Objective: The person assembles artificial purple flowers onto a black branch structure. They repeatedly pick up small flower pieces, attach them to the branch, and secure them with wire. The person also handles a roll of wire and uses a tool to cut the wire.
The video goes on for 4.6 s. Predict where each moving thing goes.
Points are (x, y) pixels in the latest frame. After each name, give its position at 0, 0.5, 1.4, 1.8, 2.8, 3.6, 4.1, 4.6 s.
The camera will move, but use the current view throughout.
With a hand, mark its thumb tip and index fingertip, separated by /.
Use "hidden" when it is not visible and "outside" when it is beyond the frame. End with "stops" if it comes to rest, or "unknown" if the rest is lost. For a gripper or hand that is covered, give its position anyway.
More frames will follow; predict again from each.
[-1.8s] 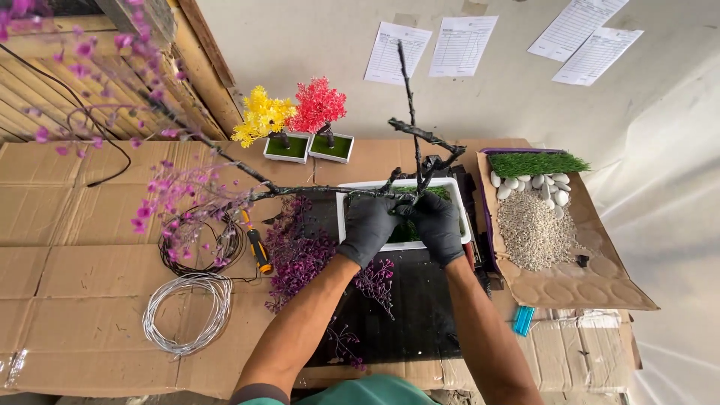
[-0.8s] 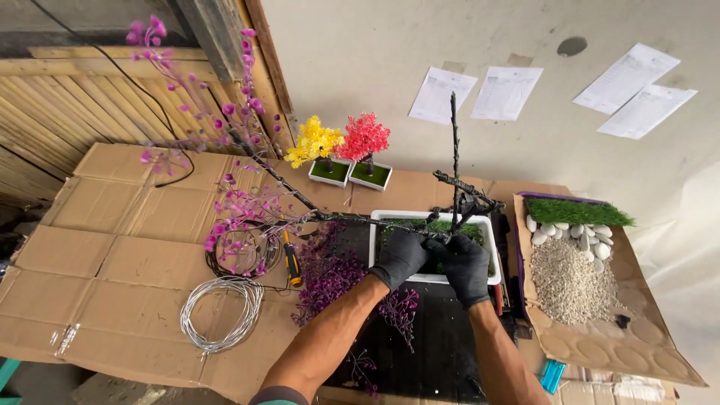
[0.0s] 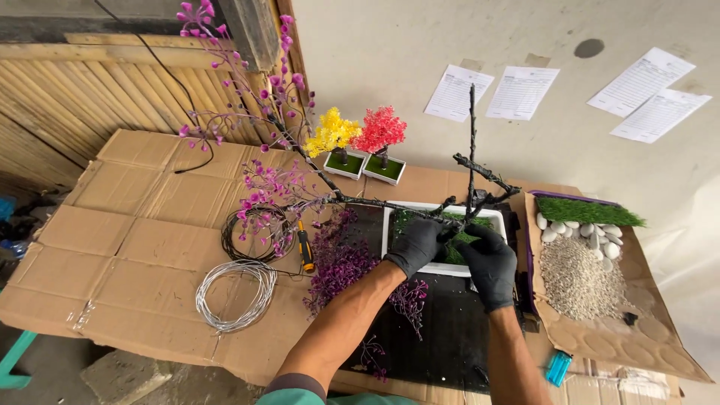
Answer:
purple flower sprig: (411, 300) (411, 300) (393, 313) (398, 305) (393, 297) (371, 294) (353, 312) (359, 292)
left hand: (445, 241)/(444, 238) (396, 244)/(394, 226) (401, 340)/(395, 319) (390, 323)/(387, 314) (397, 310)/(396, 303) (395, 313)/(389, 296) (387, 302)/(375, 295) (375, 293)/(374, 293)
right hand: (453, 241)/(466, 230) (414, 340)/(420, 332) (430, 330)/(422, 346) (428, 333)/(426, 341) (404, 326)/(405, 319) (406, 316)/(410, 312) (397, 312)/(399, 308) (389, 307)/(394, 302)

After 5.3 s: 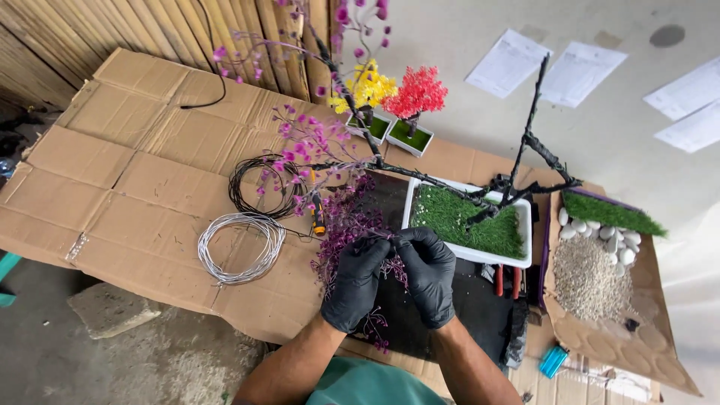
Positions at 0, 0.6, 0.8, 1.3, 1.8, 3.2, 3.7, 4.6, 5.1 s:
purple flower sprig: (358, 230) (353, 212) (363, 219) (368, 216) (364, 193) (347, 169) (346, 167) (343, 167) (338, 169)
left hand: (390, 240)/(385, 235) (399, 228)/(393, 220) (419, 259)/(414, 257) (392, 212)/(383, 195) (385, 203)/(381, 189) (373, 172)/(379, 164) (374, 171)/(388, 160) stops
right hand: (395, 239)/(397, 241) (398, 213)/(400, 213) (403, 209)/(406, 204) (400, 193)/(402, 190) (402, 190)/(399, 186) (397, 163)/(393, 157) (404, 171)/(400, 158) (401, 171)/(396, 162) (399, 174)/(394, 165)

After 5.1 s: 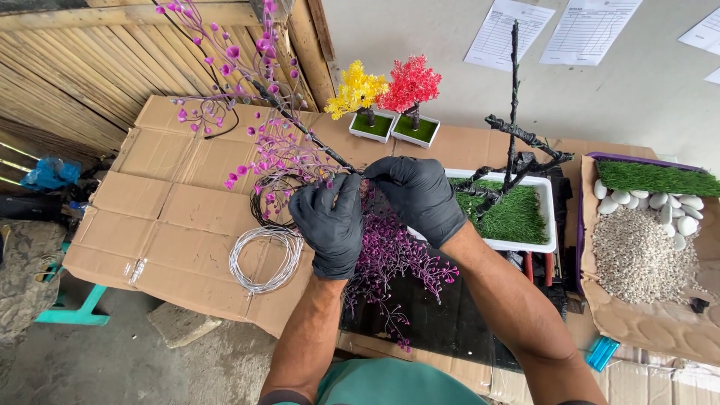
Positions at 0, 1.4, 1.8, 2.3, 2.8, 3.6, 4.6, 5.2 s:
purple flower sprig: (322, 180) (320, 182) (321, 183) (318, 192) (300, 199) stops
left hand: (355, 175)/(355, 170) (351, 180)/(356, 175) (357, 183)/(353, 177) (355, 196)/(346, 188) (306, 231)/(278, 219) (322, 195)/(299, 178) (322, 197)/(308, 184) (322, 197)/(310, 185)
right hand: (377, 177)/(367, 170) (374, 181)/(364, 176) (370, 182)/(365, 177) (371, 182)/(367, 159) (373, 197)/(367, 167) (366, 209)/(367, 203) (356, 180)/(357, 179) (378, 181)/(373, 170)

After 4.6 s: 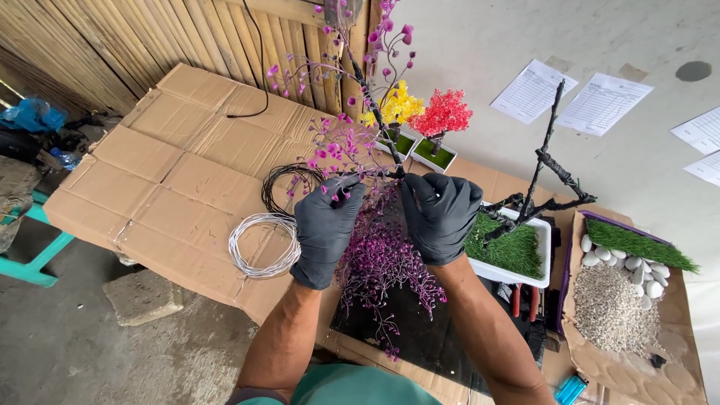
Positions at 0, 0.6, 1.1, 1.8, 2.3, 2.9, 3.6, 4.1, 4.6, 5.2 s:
left hand: (366, 189)/(356, 174) (365, 189)/(357, 176) (354, 194)/(347, 181) (293, 213)/(290, 199) (281, 239)/(275, 228) (277, 238)/(270, 227) (340, 277)/(338, 262) (416, 224)/(412, 203) (413, 188)/(415, 173) (419, 191)/(421, 174)
right hand: (405, 179)/(409, 178) (413, 188)/(413, 176) (411, 188)/(410, 179) (410, 181)/(409, 185) (408, 179)/(418, 179) (409, 181)/(413, 183) (452, 282)/(453, 271) (455, 345)/(458, 335) (432, 318)/(438, 325) (450, 334)/(444, 342)

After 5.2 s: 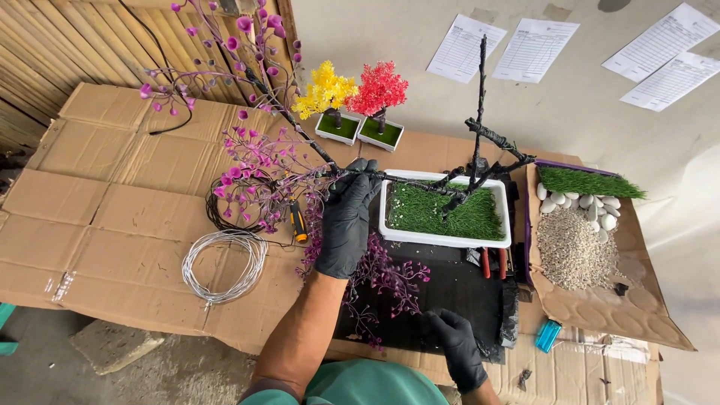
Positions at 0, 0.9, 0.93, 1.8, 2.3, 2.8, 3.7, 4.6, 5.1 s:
purple flower sprig: (405, 285) (409, 288) (409, 288) (396, 278) (396, 251) (386, 241) (386, 215) (390, 221) (393, 207)
left hand: (362, 182)/(362, 162) (338, 191)/(331, 169) (337, 191)/(329, 171) (392, 298)/(397, 285) (398, 290)/(400, 289) (393, 277)/(394, 265) (406, 248)/(402, 245) (404, 240)/(401, 240) (403, 224)/(404, 234)
right hand: (427, 314)/(422, 322) (429, 311)/(423, 321) (429, 311)/(423, 321) (408, 314)/(410, 319) (396, 300)/(399, 306) (417, 286)/(421, 280) (403, 251)/(400, 262) (399, 258)/(400, 259) (390, 251)/(397, 248)

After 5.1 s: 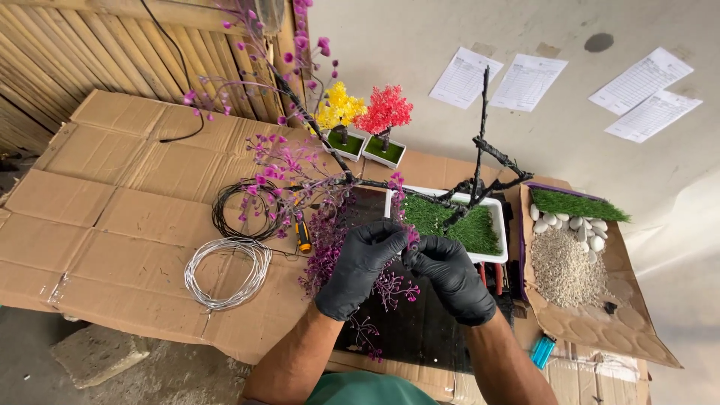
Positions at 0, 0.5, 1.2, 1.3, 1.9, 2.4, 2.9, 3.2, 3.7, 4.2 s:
purple flower sprig: (403, 214) (334, 125) (335, 132) (334, 131) (331, 129) (335, 132) (336, 133) (336, 133) (337, 133) (337, 139)
left hand: (413, 228)/(414, 237) (380, 187)/(377, 187) (376, 187)/(373, 185) (376, 188)/(373, 185) (377, 188)/(373, 184) (380, 187)/(376, 185) (372, 191)/(368, 180) (382, 193)/(370, 184) (387, 185)/(379, 181) (383, 190)/(375, 192)
right hand: (399, 255)/(405, 252) (374, 166)/(375, 162) (362, 168)/(372, 160) (361, 169)/(370, 160) (351, 170)/(364, 161) (360, 171)/(371, 164) (353, 174)/(365, 167) (365, 177)/(373, 169) (368, 175)/(374, 171) (358, 176)/(367, 168)

